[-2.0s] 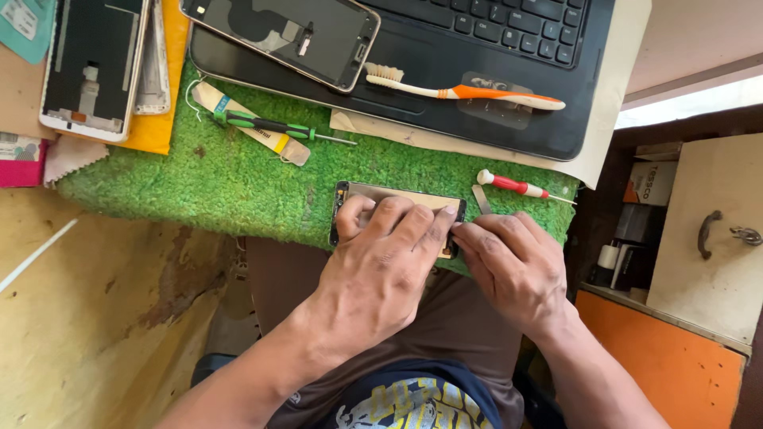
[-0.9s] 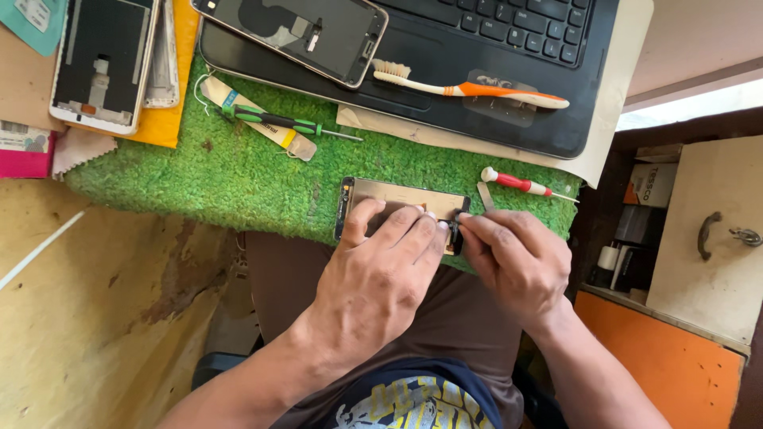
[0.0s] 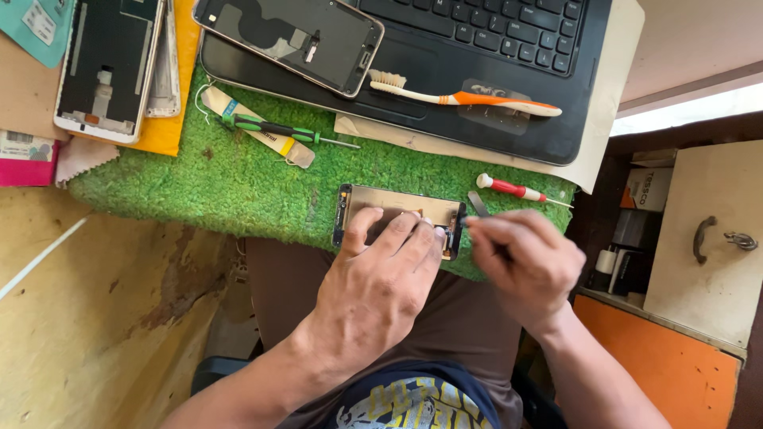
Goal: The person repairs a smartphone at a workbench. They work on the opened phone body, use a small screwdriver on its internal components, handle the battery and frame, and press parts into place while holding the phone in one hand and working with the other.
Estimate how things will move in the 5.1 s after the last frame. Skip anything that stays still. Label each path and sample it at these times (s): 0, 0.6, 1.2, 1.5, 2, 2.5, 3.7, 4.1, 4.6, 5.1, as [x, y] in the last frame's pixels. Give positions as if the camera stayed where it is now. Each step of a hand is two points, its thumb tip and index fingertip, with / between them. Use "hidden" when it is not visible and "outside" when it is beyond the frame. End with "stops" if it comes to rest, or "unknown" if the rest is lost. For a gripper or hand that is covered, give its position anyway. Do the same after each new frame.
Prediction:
left hand: [425, 269]/[435, 233] [425, 270]/[435, 233] [427, 271]/[436, 232] [423, 269]/[434, 233] [424, 270]/[436, 233] [425, 264]/[438, 232] [422, 265]/[438, 227] [420, 274]/[430, 224] [415, 290]/[425, 228] [413, 275]/[417, 235]
right hand: [475, 224]/[480, 219] [502, 202]/[503, 208] [453, 241]/[453, 233] [508, 204]/[504, 203] [458, 232]/[467, 226] [446, 258]/[457, 260] [507, 210]/[506, 210] [448, 258]/[453, 256] [445, 206]/[447, 198] [436, 229]/[432, 210]

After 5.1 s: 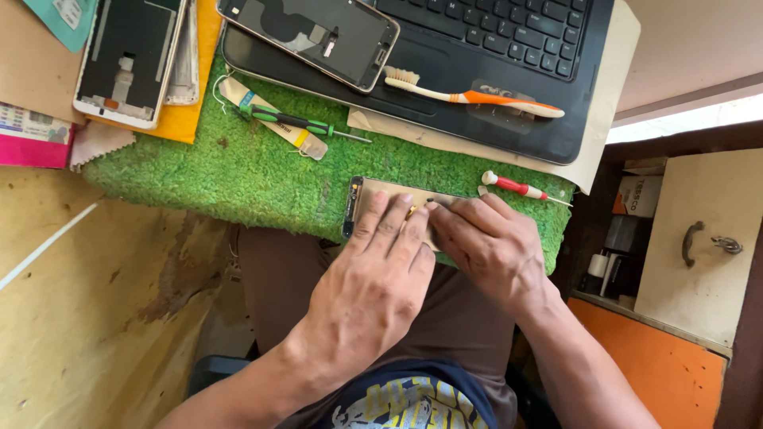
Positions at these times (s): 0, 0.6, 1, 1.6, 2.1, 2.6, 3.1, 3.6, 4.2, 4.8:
left hand: [415, 271]/[420, 232] [414, 280]/[415, 233] [413, 278]/[412, 233] [412, 278]/[413, 231] [411, 276]/[411, 233] [409, 276]/[409, 233] [418, 258]/[421, 237] [431, 263]/[411, 170] [406, 246]/[416, 173] [398, 242]/[417, 172]
right hand: [438, 228]/[434, 208] [438, 224]/[439, 213] [440, 225]/[442, 216] [461, 205]/[454, 210] [478, 199]/[458, 201] [480, 215]/[482, 188] [502, 221]/[510, 217] [507, 209]/[508, 205] [491, 197]/[497, 201] [503, 185]/[500, 199]

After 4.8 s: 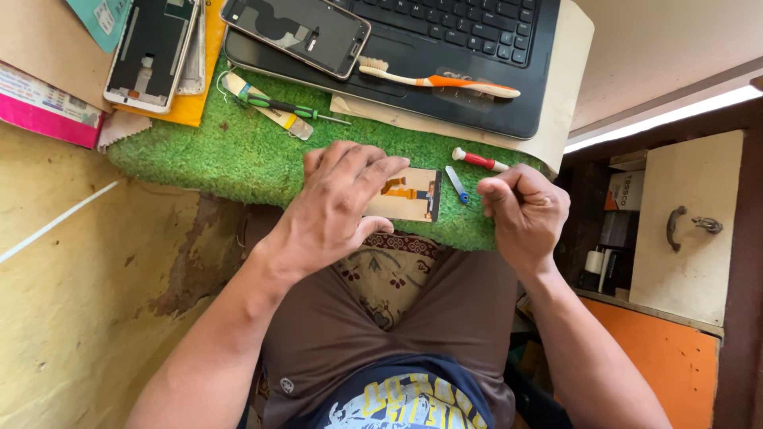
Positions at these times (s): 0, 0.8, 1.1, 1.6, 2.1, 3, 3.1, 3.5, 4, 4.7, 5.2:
phone display panel with orange flex cable: [386, 192] [374, 193] [322, 131] [294, 20] stops
phone body midframe: [151, 45] [151, 45] [151, 45] [151, 45] [151, 45] outside outside [396, 118] [431, 159] [410, 175] [409, 175]
gold phone back cover: hidden hidden hidden hidden hidden outside outside [386, 113] [429, 154] [412, 169] [419, 174]
left hand: [389, 231]/[402, 161] [372, 233]/[373, 149] [326, 170]/[320, 86] [279, 62]/outside [272, 54]/outside [143, 32]/[123, 48] [132, 16]/[117, 37] [363, 119]/[373, 132] [437, 188]/[424, 150] [438, 197]/[358, 87] [441, 208]/[372, 93]
right hand: [485, 175]/[484, 189] [450, 191]/[465, 180] [451, 187]/[461, 177] [452, 192]/[461, 183] [455, 193]/[459, 180] [448, 191]/[449, 178] [449, 188]/[449, 178] [465, 178]/[461, 167] [421, 228]/[439, 170] [444, 243]/[437, 202] [455, 234]/[443, 195]

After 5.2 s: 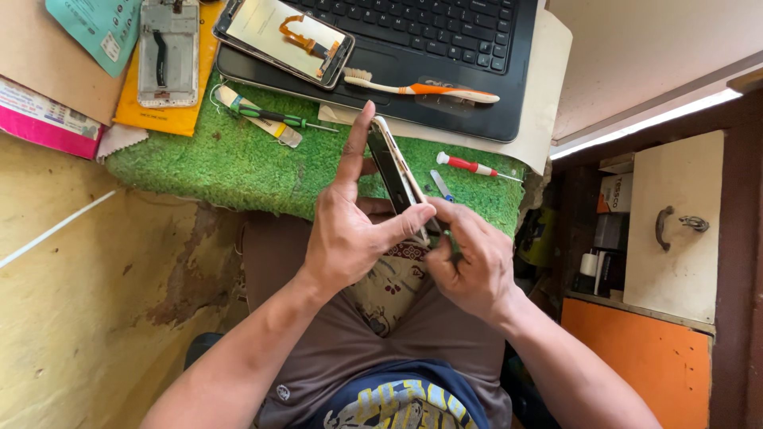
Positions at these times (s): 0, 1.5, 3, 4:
phone body midframe: [393, 179] [334, 189] [346, 206] [381, 200]
gold phone back cover: [407, 179] [417, 134] [354, 146] [354, 146]
left hand: [429, 211]/[360, 102] [325, 214]/[307, 106] [368, 250]/[291, 155] [395, 238]/[365, 160]
right hand: [446, 237]/[432, 200] [451, 174]/[480, 101] [411, 211]/[410, 151] [422, 242]/[427, 166]

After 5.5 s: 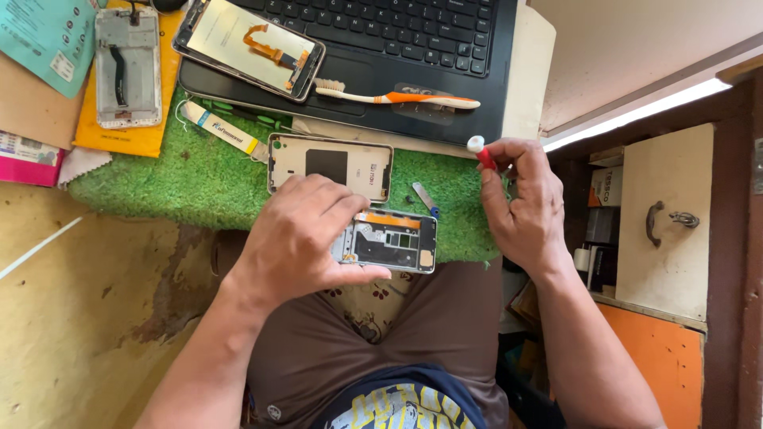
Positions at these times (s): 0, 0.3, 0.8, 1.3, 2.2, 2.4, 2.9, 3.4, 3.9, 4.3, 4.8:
phone body midframe: [372, 238] [377, 253] [380, 254] [387, 264] [368, 265] [366, 258] [365, 214] [343, 193] [371, 205] stops
gold phone back cover: [330, 167] [330, 167] [330, 167] [330, 167] [330, 173] [393, 138] [417, 108] stops
red and white screwdriver: [486, 158] [454, 193] [500, 179] [442, 204] [427, 219] [475, 186] [481, 168] [450, 213] [489, 186] [499, 174] [492, 177]
small metal blade with blue grip: [426, 199] [426, 199] [426, 199] [426, 199] [426, 199] [426, 199] [426, 199] [423, 193] [446, 159] hidden hidden
left hand: [387, 275]/[358, 203] [387, 290]/[363, 214] [393, 290]/[368, 218] [400, 300]/[374, 224] [380, 302]/[348, 229] [381, 293]/[351, 220] [384, 249]/[349, 180] [360, 227]/[316, 162] [385, 241]/[357, 168] [409, 250]/[409, 197] [414, 252]/[418, 211]
right hand: [489, 169]/[494, 153] [450, 203]/[440, 183] [484, 174]/[485, 170] [441, 201]/[424, 179] [404, 200]/[407, 190] [465, 172]/[462, 166] [467, 147]/[471, 144] [426, 210]/[445, 202] [456, 182]/[468, 159] [494, 183]/[525, 137] [479, 184]/[516, 156]

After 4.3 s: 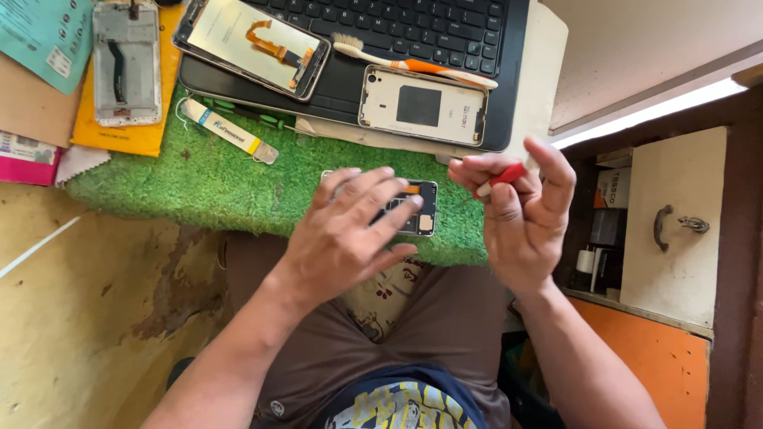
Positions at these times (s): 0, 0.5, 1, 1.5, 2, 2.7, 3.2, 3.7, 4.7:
red and white screwdriver: [505, 176] [499, 179] [484, 172] [460, 178] [454, 179] [461, 167] [469, 166] [468, 169] [457, 170]
left hand: [412, 251]/[414, 198] [417, 253]/[421, 212] [418, 254]/[420, 214] [423, 240]/[418, 207] [429, 240]/[425, 182] [437, 247]/[414, 189] [437, 243]/[424, 200] stops
right hand: [500, 185]/[534, 139] [485, 186]/[524, 159] [470, 180]/[504, 150] [441, 181]/[465, 156] [429, 187]/[462, 160] [450, 168]/[459, 134] [458, 166]/[468, 129] [460, 166]/[466, 133] [472, 175]/[459, 139]

